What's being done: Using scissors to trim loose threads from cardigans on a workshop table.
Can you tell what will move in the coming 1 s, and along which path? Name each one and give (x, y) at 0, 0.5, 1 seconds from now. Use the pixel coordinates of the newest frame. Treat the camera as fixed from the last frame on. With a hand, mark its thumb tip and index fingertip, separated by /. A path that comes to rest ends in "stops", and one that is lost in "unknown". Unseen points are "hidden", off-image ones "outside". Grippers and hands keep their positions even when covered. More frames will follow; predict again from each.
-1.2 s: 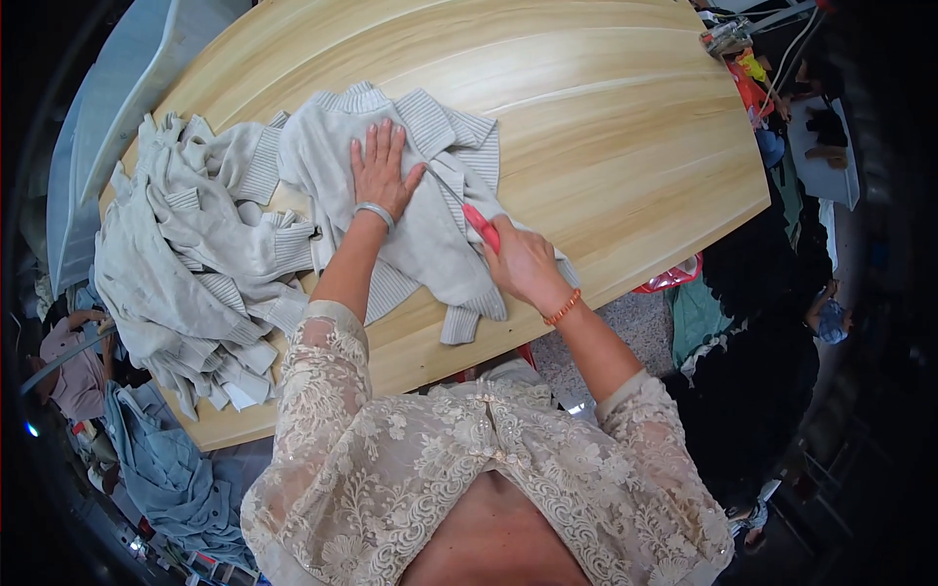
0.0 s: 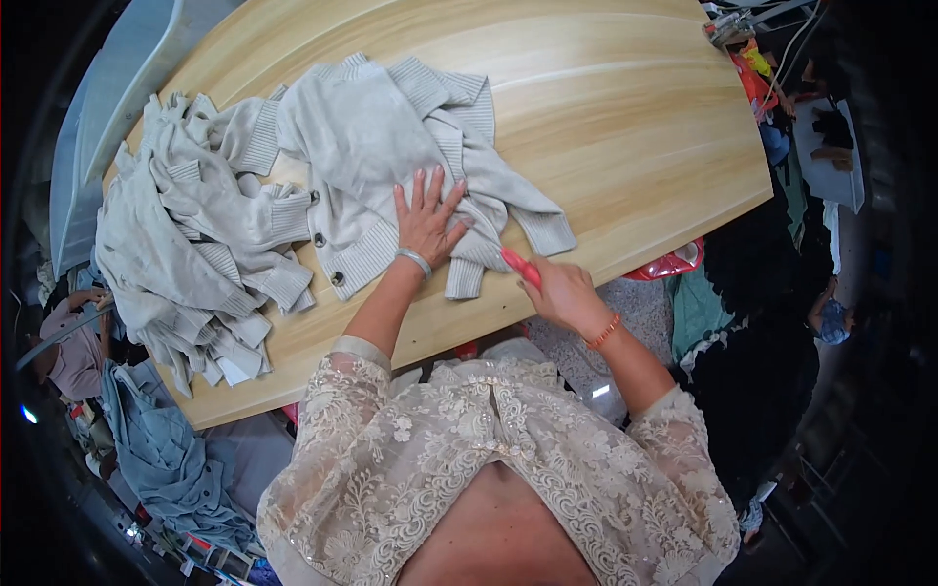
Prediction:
red-handled trimming tool: (522, 268) (564, 303) (554, 306)
left hand: (469, 221)/(463, 182) (491, 276)/(497, 244) (490, 263)/(495, 231)
right hand: (525, 283)/(532, 271) (567, 313)/(572, 299) (557, 324)/(569, 315)

